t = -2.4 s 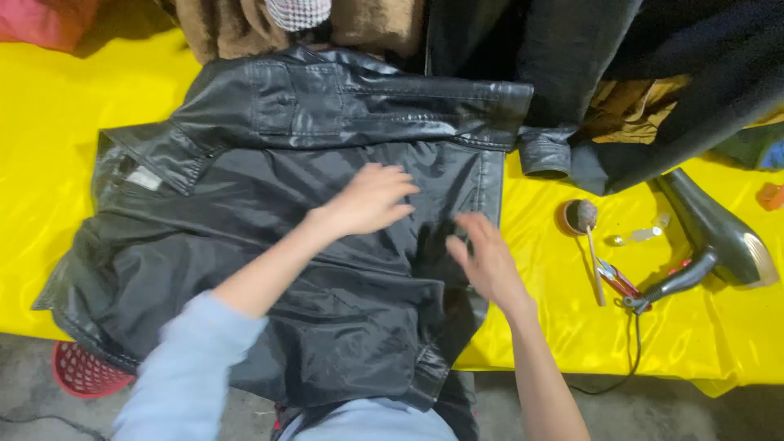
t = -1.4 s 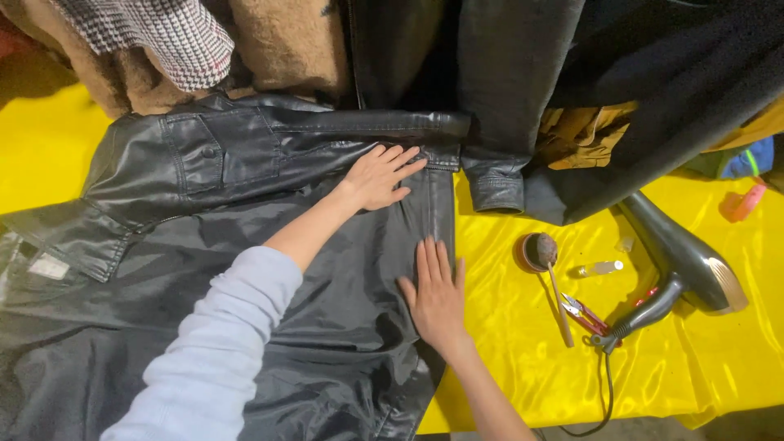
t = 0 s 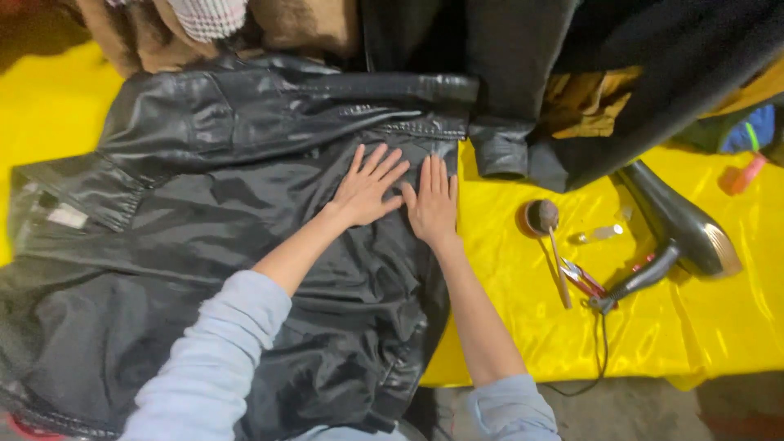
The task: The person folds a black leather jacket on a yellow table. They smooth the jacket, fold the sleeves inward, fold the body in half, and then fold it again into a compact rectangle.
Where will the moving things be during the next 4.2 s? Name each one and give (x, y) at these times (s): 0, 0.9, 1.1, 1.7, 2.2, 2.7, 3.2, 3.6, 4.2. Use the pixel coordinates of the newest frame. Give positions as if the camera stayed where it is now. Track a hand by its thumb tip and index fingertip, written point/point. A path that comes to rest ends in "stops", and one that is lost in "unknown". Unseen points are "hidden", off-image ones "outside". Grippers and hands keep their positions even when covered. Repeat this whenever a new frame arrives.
left hand: (403, 201)/(407, 165) (405, 198)/(407, 161) (405, 201)/(407, 162) (423, 166)/(435, 146) (408, 170)/(425, 143) (406, 166)/(425, 143) (416, 187)/(425, 139) (409, 188)/(423, 141) (409, 187)/(422, 140)
right hand: (404, 186)/(425, 160) (408, 308)/(417, 286) (408, 175)/(434, 148) (401, 195)/(423, 172) (409, 199)/(429, 170) (390, 318)/(410, 284) (402, 222)/(422, 192) (419, 245)/(424, 213) (402, 264)/(415, 230)

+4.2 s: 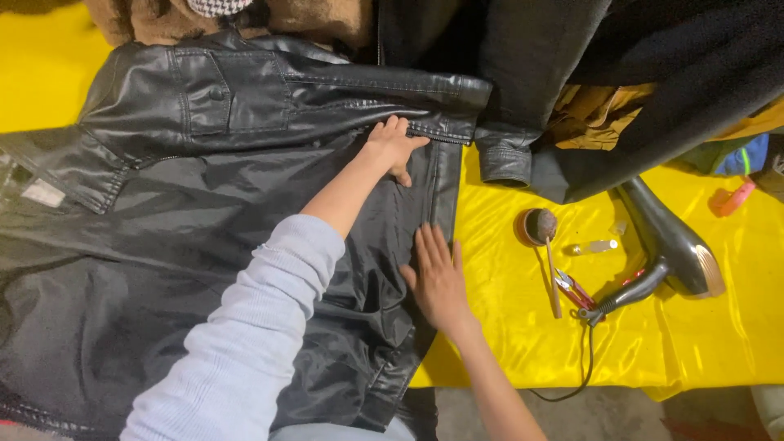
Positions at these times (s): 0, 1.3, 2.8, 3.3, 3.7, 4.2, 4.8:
left hand: (410, 187)/(427, 139) (407, 185)/(425, 136) (430, 207)/(430, 186) (400, 236)/(398, 192) stops
right hand: (400, 266)/(416, 232) (401, 317)/(406, 295) (404, 242)/(424, 208) (403, 246)/(421, 218) (417, 323)/(414, 300) (403, 308)/(409, 275) (399, 308)/(406, 276)

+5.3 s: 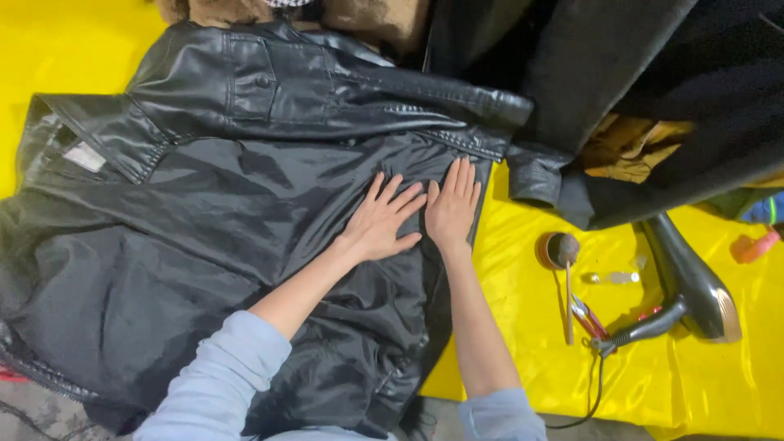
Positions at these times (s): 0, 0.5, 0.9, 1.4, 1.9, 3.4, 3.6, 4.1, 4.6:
right hand: (433, 182)/(455, 160) (422, 225)/(441, 202) (412, 339)/(415, 313) (423, 206)/(449, 184) (398, 345)/(411, 308) (425, 188)/(455, 164) (415, 249)/(439, 222) (444, 235)/(451, 209) (401, 324)/(420, 292)

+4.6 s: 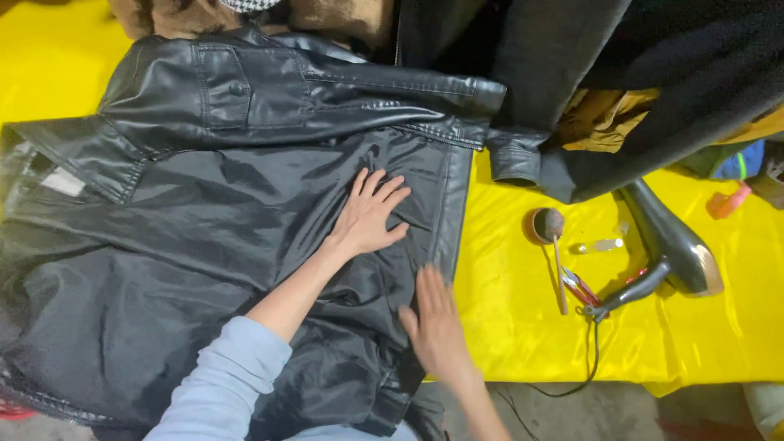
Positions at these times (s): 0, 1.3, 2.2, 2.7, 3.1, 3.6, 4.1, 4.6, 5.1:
black leather jacket: (230, 238) (239, 238) (229, 233) (239, 238) (249, 240) (245, 245) (243, 238) (245, 239) (249, 222)
left hand: (403, 227)/(407, 193) (400, 222)/(409, 191) (400, 220)/(408, 187) (428, 255)/(434, 224) (299, 189)/(291, 148) (299, 185)/(291, 145) (297, 185)/(291, 144) (305, 182)/(291, 141) (287, 47)/(267, 5)
right hand: (402, 308)/(417, 275) (403, 265)/(425, 236) (404, 301)/(418, 267) (424, 197)/(434, 172) (449, 225)/(461, 198) (318, 202)/(332, 167) (298, 202)/(317, 164) (415, 203)/(439, 179) (416, 199)/(439, 176)

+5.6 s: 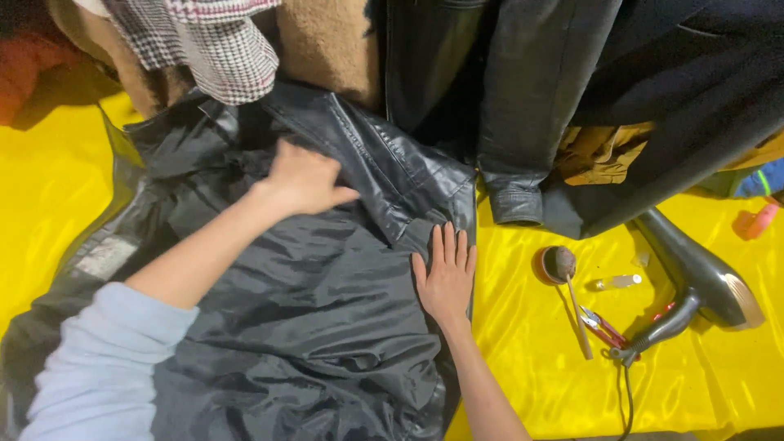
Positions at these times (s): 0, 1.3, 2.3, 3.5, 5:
black leather jacket: (257, 296) (274, 302) (250, 314) stops
left hand: (356, 194)/(329, 176) (111, 238)/(67, 176) (70, 195)/(52, 199) (304, 294)/(289, 221) (301, 291)/(289, 218)
right hand: (415, 253)/(437, 228) (451, 245)/(462, 227) (486, 314)/(494, 308) (304, 285)/(310, 248) (285, 296)/(300, 259)

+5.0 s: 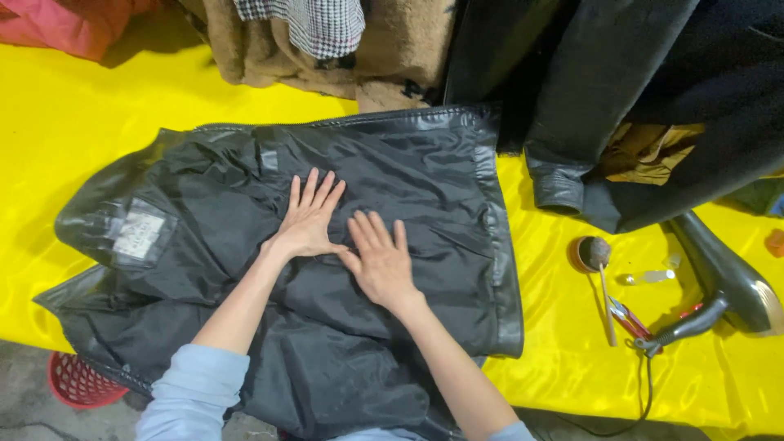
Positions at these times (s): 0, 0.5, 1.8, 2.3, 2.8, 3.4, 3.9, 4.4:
left hand: (346, 254)/(343, 184) (349, 255)/(343, 186) (431, 260)/(424, 207) (467, 266)/(456, 227) (368, 255)/(339, 205) (362, 264)/(341, 204) (327, 253)/(304, 205) (325, 254)/(296, 208)
right hand: (336, 253)/(351, 222) (392, 247)/(407, 213) (481, 253)/(492, 230) (478, 255)/(491, 232) (478, 254)/(489, 232) (348, 245)/(359, 215) (435, 245)/(457, 216) (362, 238)/(370, 205)

